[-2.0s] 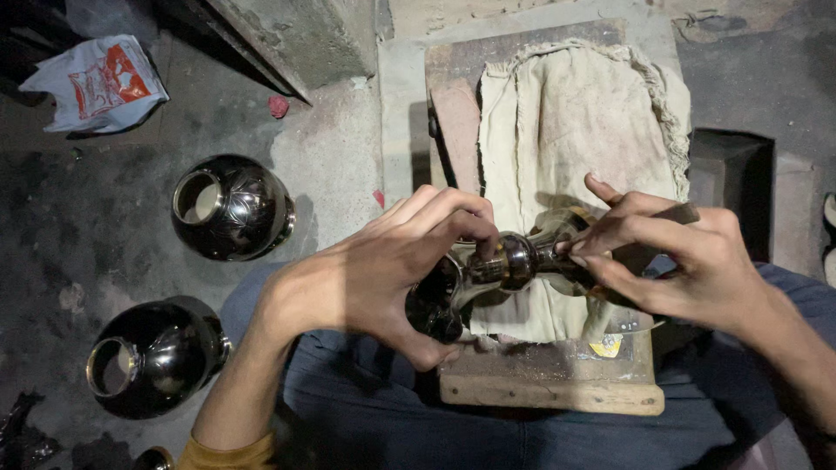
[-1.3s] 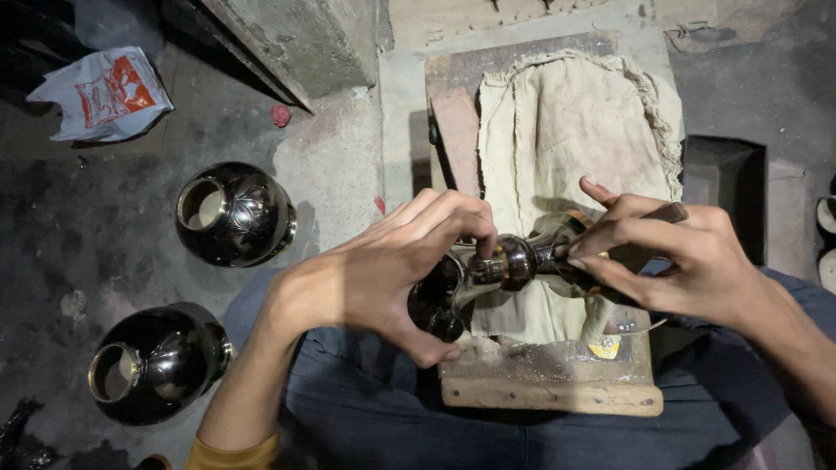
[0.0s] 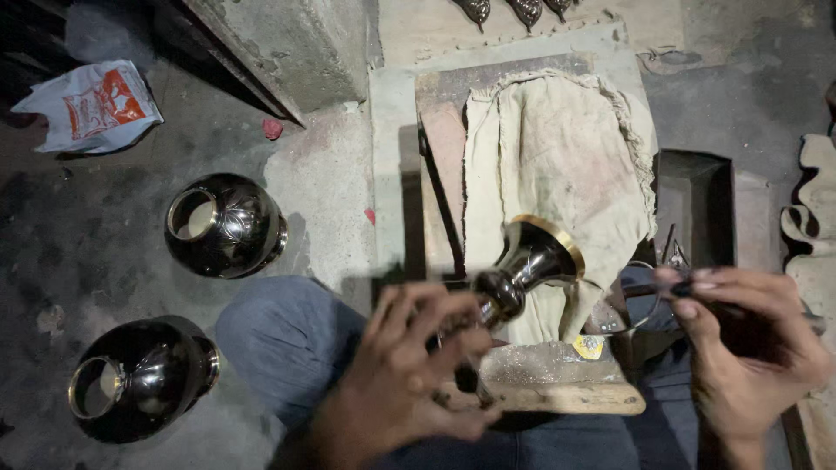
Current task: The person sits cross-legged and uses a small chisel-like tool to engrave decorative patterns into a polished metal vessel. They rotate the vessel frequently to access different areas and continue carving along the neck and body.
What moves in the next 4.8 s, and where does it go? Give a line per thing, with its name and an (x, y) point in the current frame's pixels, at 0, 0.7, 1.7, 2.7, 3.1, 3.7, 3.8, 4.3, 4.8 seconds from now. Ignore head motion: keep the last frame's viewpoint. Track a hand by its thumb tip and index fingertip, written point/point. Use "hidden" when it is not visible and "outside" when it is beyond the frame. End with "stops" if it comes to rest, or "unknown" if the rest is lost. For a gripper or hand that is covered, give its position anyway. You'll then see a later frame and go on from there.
black flared metal vase neck with brass rim: (499, 292) (523, 326) (540, 331) (537, 329) (537, 328) (535, 328) (534, 329) (528, 330) (527, 332)
small metal engraving chisel: (712, 292) (647, 295) (647, 321) (646, 310) (646, 300) (649, 298) (646, 300) (641, 297) (638, 293)
left hand: (505, 410)/(485, 336) (558, 432)/(514, 391) (579, 441)/(549, 406) (579, 436)/(538, 399) (576, 437)/(536, 398) (573, 434)/(537, 395) (570, 432)/(534, 394) (566, 434)/(527, 404) (560, 438)/(521, 411)
right hand: (687, 294)/(700, 295) (604, 284)/(618, 257) (588, 300)/(606, 287) (585, 298)/(598, 281) (583, 304)/(611, 293) (592, 303)/(606, 291) (586, 305)/(602, 293) (590, 301)/(600, 290) (585, 308)/(598, 290)

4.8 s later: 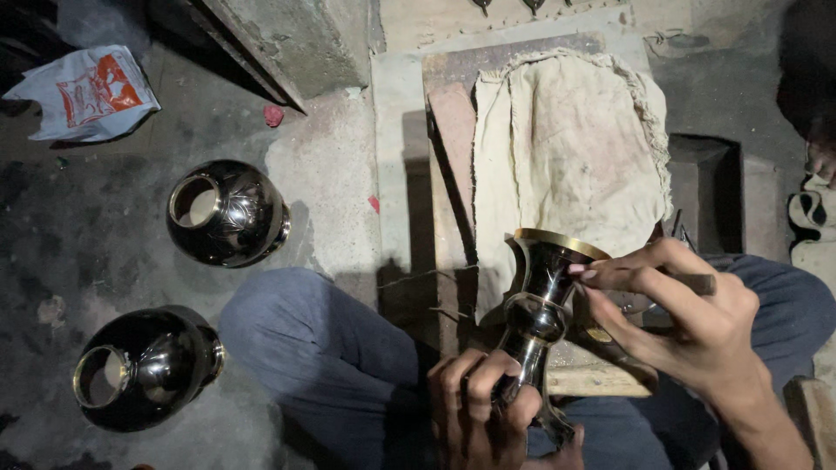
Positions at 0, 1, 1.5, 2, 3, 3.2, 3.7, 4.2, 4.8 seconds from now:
black flared metal vase neck with brass rim: (536, 317) (539, 317) (551, 329) (558, 325) (554, 324) (553, 324) (552, 325) (552, 325) (544, 319)
small metal engraving chisel: (648, 277) (640, 306) (644, 307) (653, 305) (650, 313) (651, 309) (649, 316) (646, 326) (686, 291)
left hand: (569, 421)/(530, 395) (584, 440)/(511, 384) (541, 415)/(522, 397) (540, 400)/(528, 396) (553, 407)/(526, 397) (545, 398)/(522, 397) (546, 401)/(523, 393) (551, 405)/(526, 400) (588, 432)/(516, 381)
right hand: (594, 293)/(607, 275) (619, 301)/(637, 304) (612, 290)/(628, 295) (617, 286)/(632, 294) (607, 284)/(623, 301) (610, 293)/(627, 301) (602, 289)/(618, 301) (599, 297)/(616, 301) (657, 284)/(664, 287)

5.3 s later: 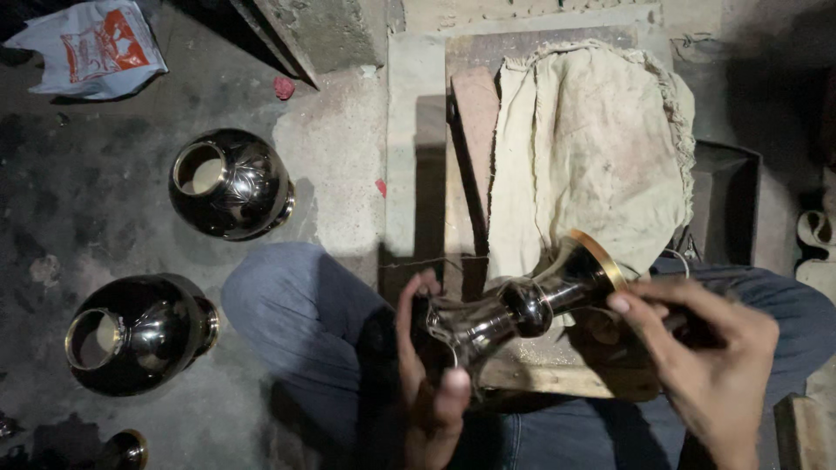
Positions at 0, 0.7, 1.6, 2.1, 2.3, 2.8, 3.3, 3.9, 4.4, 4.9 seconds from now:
black flared metal vase neck with brass rim: (525, 308) (537, 268) (537, 277) (536, 277) (536, 276) (537, 276) (535, 276) (535, 281) (531, 296) (517, 287)
small metal engraving chisel: (686, 315) (741, 333) (682, 316) (682, 317) (681, 314) (681, 311) (676, 308) (680, 314) (777, 366) (645, 313)
left hand: (457, 366)/(411, 275) (493, 243)/(526, 184) (487, 262)/(523, 220) (496, 256)/(517, 222) (497, 251)/(512, 219) (493, 250)/(506, 218) (488, 251)/(503, 219) (490, 260)/(507, 225) (483, 343)/(477, 309) (493, 349)/(480, 322)
right hand: (626, 298)/(631, 284) (685, 322)/(708, 317) (628, 322)/(637, 298) (626, 326)/(627, 310) (624, 319)/(626, 305) (623, 320)/(623, 308) (625, 322)/(622, 306) (631, 338)/(619, 314) (743, 371)/(751, 372) (604, 290)/(626, 282)

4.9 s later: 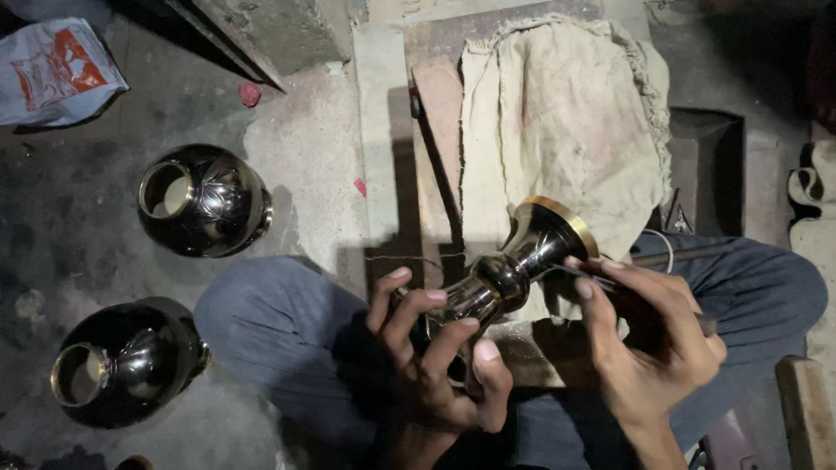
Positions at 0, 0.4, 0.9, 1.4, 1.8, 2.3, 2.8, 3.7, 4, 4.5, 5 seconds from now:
black flared metal vase neck with brass rim: (500, 282) (505, 285) (506, 284) (505, 281) (502, 279) (510, 299) (513, 296) (531, 305) stops
small metal engraving chisel: (634, 295) (639, 278) (642, 274) (643, 268) (639, 266) (652, 305) (665, 254) (662, 308) (662, 305) (663, 296) (669, 284)
left hand: (481, 347)/(464, 322) (484, 353)/(479, 338) (486, 352)/(480, 332) (486, 349)/(479, 318) (484, 344)/(475, 309) (479, 352)/(414, 273) (536, 415)/(433, 307) (555, 432)/(440, 339) (553, 437)/(439, 336) (552, 428)/(447, 327) (552, 426)/(453, 326)
right hand: (591, 275)/(612, 265) (582, 268)/(598, 260) (578, 272)/(597, 266) (583, 267)/(595, 255) (576, 266)/(593, 255) (607, 297)/(616, 284) (632, 238)/(633, 232) (599, 276)/(620, 271) (597, 273)/(616, 263) (593, 267)/(612, 262) (599, 276)/(625, 274)

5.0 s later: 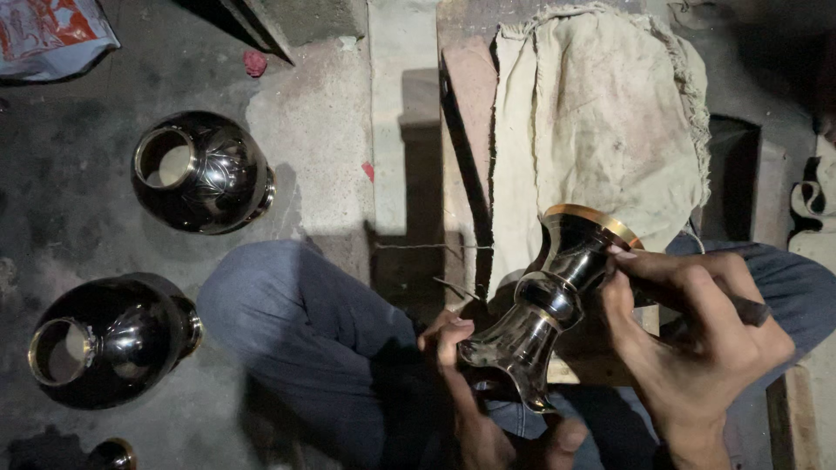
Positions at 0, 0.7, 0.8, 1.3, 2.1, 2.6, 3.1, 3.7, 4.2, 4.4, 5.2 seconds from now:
small metal engraving chisel: (690, 287) (688, 289) (691, 290) (686, 292) (680, 295) (677, 297) (679, 305) (675, 304) (686, 299) (683, 299) (687, 285)
left hand: (575, 424)/(465, 319) (567, 413)/(457, 317) (563, 408)/(455, 317) (555, 414)/(440, 321) (544, 407)/(433, 319) (537, 416)/(428, 326) (563, 422)/(436, 323) (587, 435)/(477, 336) (598, 431)/(487, 339) (597, 429)/(482, 337) (587, 430)/(475, 331)
right hand: (618, 276)/(646, 275) (615, 273)/(641, 279) (614, 274)/(640, 279) (609, 280)/(630, 276) (606, 293)/(629, 285) (610, 299)/(630, 284) (618, 281)/(637, 283) (607, 270)/(627, 263) (612, 270)/(636, 273) (619, 277)/(638, 269) (614, 270)/(643, 269)

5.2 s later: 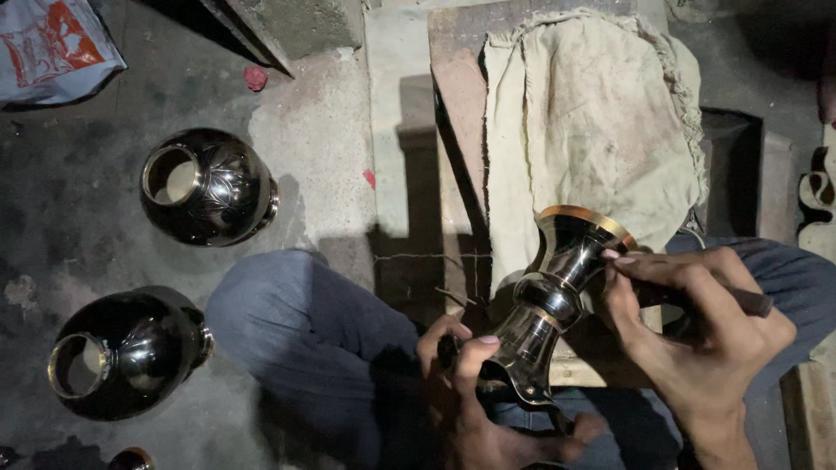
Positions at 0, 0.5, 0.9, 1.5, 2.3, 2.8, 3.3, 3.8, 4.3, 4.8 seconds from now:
black flared metal vase neck with brass rim: (547, 300) (543, 299) (540, 298) (537, 298) (536, 295) (537, 310) (550, 317) (557, 316) stops
small metal engraving chisel: (690, 283) (684, 283) (680, 282) (677, 278) (685, 276) (654, 307) (655, 309) (666, 308) stops
left hand: (594, 432)/(478, 335) (590, 426)/(475, 334) (583, 412)/(470, 332) (581, 415)/(463, 328) (570, 420)/(451, 323) (549, 426)/(466, 329) (563, 446)/(489, 354) (578, 444)/(501, 361) (588, 438)/(501, 363) (576, 441)/(497, 365)
right hand: (616, 270)/(644, 268) (608, 271)/(630, 266) (609, 272)/(629, 269) (608, 277)/(626, 262) (621, 272)/(635, 263) (630, 294)/(644, 293) (621, 285)/(634, 292) (631, 283)/(642, 287) stops

